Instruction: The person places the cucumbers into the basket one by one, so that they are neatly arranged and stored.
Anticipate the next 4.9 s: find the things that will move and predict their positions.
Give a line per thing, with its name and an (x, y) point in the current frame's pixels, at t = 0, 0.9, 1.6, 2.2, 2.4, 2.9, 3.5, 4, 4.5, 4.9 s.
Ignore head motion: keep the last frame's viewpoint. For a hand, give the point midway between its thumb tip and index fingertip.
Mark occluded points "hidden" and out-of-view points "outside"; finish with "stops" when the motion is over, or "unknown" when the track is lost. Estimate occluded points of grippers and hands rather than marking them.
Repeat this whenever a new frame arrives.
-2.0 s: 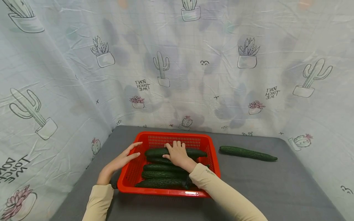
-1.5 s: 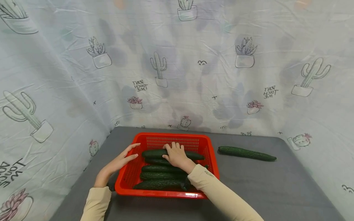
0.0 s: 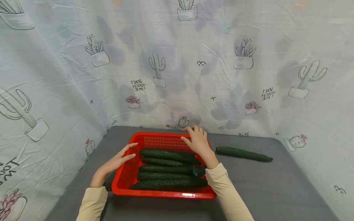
dark green cucumber: (244, 154) (244, 154) (244, 154) (244, 154) (244, 154) (244, 154) (245, 156) (246, 155) (244, 148) (244, 145)
right hand: (180, 135) (203, 130) (218, 138) (232, 149) (235, 151) (235, 153) (236, 153) (235, 152) (233, 145) (233, 140)

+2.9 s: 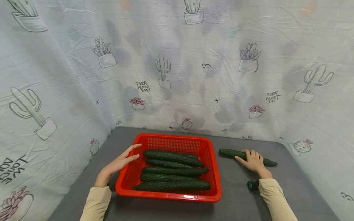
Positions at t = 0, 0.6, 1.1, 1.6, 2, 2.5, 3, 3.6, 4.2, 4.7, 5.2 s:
dark green cucumber: (248, 157) (249, 159) (250, 158) (248, 151) (248, 148) (246, 144) (237, 143) (220, 141) (205, 142) (195, 144) (185, 150)
right hand: (239, 156) (240, 156) (239, 155) (237, 148) (237, 143) (234, 140) (225, 139) (209, 139) (193, 141) (184, 143) (174, 150)

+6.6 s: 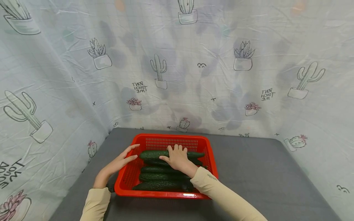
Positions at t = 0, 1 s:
right hand: (162, 155) (163, 162)

